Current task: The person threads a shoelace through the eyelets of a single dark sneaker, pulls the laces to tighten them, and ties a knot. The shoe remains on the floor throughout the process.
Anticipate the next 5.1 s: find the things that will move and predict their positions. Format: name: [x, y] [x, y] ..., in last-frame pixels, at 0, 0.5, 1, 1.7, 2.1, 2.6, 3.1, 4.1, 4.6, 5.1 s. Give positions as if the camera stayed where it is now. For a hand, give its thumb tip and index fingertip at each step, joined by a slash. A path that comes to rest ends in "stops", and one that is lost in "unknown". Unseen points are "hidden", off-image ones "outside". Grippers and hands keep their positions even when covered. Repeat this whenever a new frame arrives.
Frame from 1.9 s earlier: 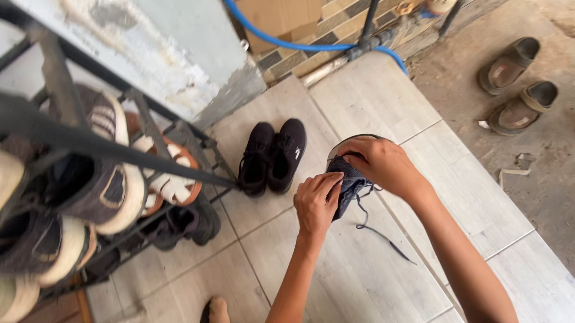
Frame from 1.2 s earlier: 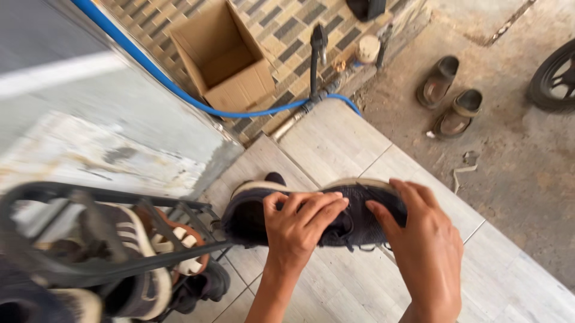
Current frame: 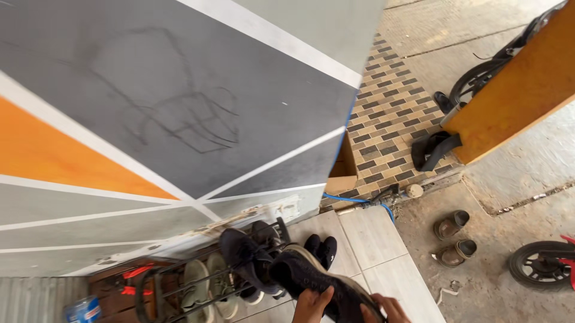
dark navy sneaker with cream sole: [323, 285] [242, 284] [237, 298] [233, 306] [227, 312] [220, 316] [221, 311] [215, 315] outside outside
dark shoelace: [314, 299] [263, 305] outside [256, 317] outside outside outside outside outside outside
left hand: [330, 289]/[330, 291] [252, 288]/[260, 295] [234, 299]/[252, 318] [236, 310]/outside [236, 319]/[236, 321] [232, 312]/outside [226, 313]/outside [229, 321]/outside outside outside
right hand: [362, 301]/[373, 293] [295, 282]/[296, 276] [268, 307]/[271, 295] [262, 313]/[265, 301] [265, 308]/[260, 297] [260, 307]/[262, 298] [249, 311]/[248, 301] [243, 318]/[244, 311] [238, 317]/[237, 312] outside/[236, 316]

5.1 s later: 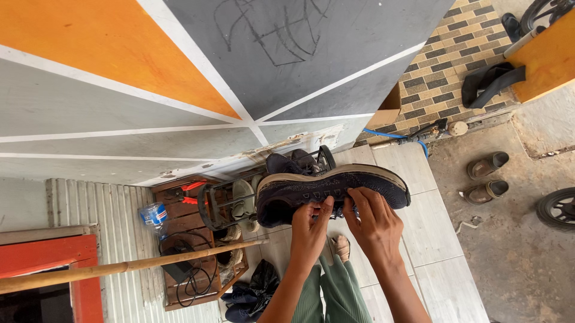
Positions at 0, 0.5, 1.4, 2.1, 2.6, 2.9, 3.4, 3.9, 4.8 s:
dark navy sneaker with cream sole: [331, 190] [332, 200] [329, 211] [304, 211] [296, 214] [304, 207] [313, 211] [313, 209] [310, 207]
dark shoelace: [340, 206] [342, 219] [337, 226] [310, 223] [303, 219] [315, 216] [323, 216] [319, 216] [308, 209]
left hand: [331, 201]/[334, 209] [320, 216]/[308, 209] [324, 223]/[322, 218] [300, 224]/[299, 235] [293, 220]/[287, 219] [305, 208]/[302, 204] [314, 206]/[311, 202] [313, 205]/[309, 201] [306, 204]/[303, 203]
right hand: [350, 196]/[353, 190] [352, 204]/[356, 197] [344, 216]/[346, 210] [315, 210]/[314, 204] [305, 207]/[304, 204] [312, 205]/[312, 199] [324, 199]/[322, 198] [319, 201]/[319, 198] [310, 207]/[313, 207]

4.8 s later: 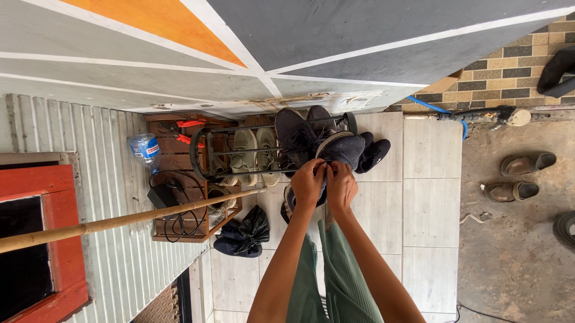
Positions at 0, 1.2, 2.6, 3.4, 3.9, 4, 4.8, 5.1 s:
dark navy sneaker with cream sole: [329, 166] [323, 174] [323, 173] [325, 172] [324, 174] [323, 174] [312, 174] [324, 159]
dark shoelace: [326, 169] [322, 166] [321, 164] [315, 196] [322, 168] [318, 169] [301, 184] [320, 171]
left hand: [323, 163]/[321, 161] [317, 167]/[319, 163] [318, 166]/[319, 161] [312, 161]/[313, 158] [317, 166]/[318, 163] [314, 166]/[314, 163] [294, 166]/[304, 173] [314, 149]/[321, 157]
right hand: [329, 166]/[333, 166] [324, 165]/[329, 166] [324, 163]/[327, 162] [316, 262]/[317, 263] [326, 168]/[330, 170] [319, 173]/[324, 176] [302, 197]/[303, 193] [324, 175]/[335, 172]

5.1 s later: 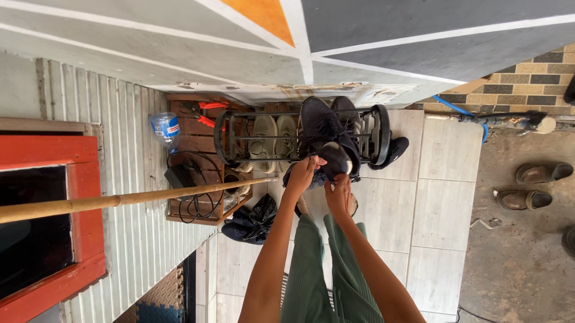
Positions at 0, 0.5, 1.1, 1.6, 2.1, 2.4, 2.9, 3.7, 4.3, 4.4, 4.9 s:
dark navy sneaker with cream sole: [325, 165] [310, 140] [304, 140] [300, 134] [304, 146] [292, 154] [298, 159] [303, 163] [288, 159] [288, 158] [313, 172]
dark shoelace: [322, 177] [307, 149] [320, 144] [325, 146] [339, 163] [331, 171] [320, 159] [314, 157] [298, 148] [299, 149] [312, 179]
second dark navy sneaker: [323, 128] [323, 128] [341, 97] [349, 98] [292, 116] stops
left hand: [315, 156]/[323, 163] [305, 149]/[307, 155] [296, 136]/[301, 139] [305, 147]/[313, 146] [303, 155]/[315, 151] [286, 163]/[301, 160] [288, 178]/[309, 173] [308, 181]/[327, 178] [291, 179]/[314, 175] [291, 179]/[316, 174] [302, 209]/[337, 205]
right hand: [326, 180]/[337, 178] [326, 133]/[336, 133] [320, 122]/[331, 110] [368, 145]/[382, 143] [358, 162]/[357, 168] [355, 167]/[359, 179] [361, 157]/[370, 148] [322, 160]/[322, 153] [307, 152]/[308, 147] [307, 158]/[309, 146] [358, 179]/[340, 150]

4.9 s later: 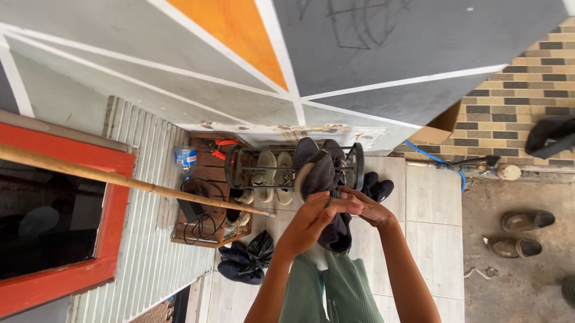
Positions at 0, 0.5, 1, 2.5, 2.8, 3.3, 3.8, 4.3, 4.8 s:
dark navy sneaker with cream sole: [325, 197] [337, 224] [379, 306] outside outside outside outside outside outside
dark shoelace: [336, 188] [331, 224] outside outside outside outside outside outside outside
left hand: [331, 209]/[354, 210] [279, 209]/[299, 184] outside/[327, 254] unknown
right hand: [360, 209]/[341, 188] [361, 213]/[357, 206] [438, 298]/[447, 294] outside outside outside outside outside outside

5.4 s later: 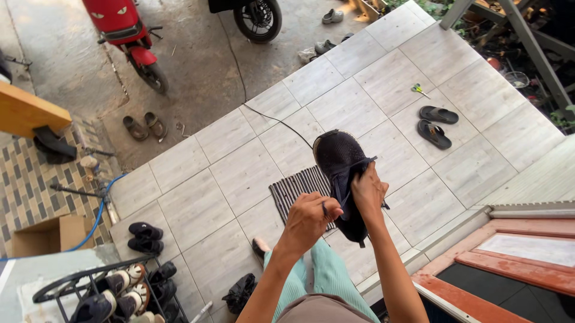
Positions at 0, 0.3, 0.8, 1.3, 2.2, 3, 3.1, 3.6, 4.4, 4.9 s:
dark navy sneaker with cream sole: [343, 184] [323, 175] [285, 170] [275, 160] [326, 145] [305, 167] [304, 172] [310, 201] stops
dark shoelace: [346, 175] [310, 150] [280, 152] [272, 143] [323, 129] [302, 157] [302, 163] [306, 189] [304, 195] [301, 203]
left hand: [343, 211]/[333, 212] [295, 193]/[292, 198] [284, 173]/[256, 152] [266, 156]/[256, 147] [318, 142]/[307, 137] [299, 164]/[292, 160] [299, 169]/[292, 166] [304, 195]/[299, 190] [296, 200]/[297, 202] [280, 209]/[283, 208]
right hand: [359, 171]/[366, 165] [336, 161]/[344, 156] [297, 160]/[309, 152] [288, 147]/[297, 140] [336, 131]/[339, 135] [312, 160]/[312, 162] [311, 165]/[311, 167] [314, 190]/[316, 193] [312, 196]/[314, 199] [318, 199]/[321, 202]

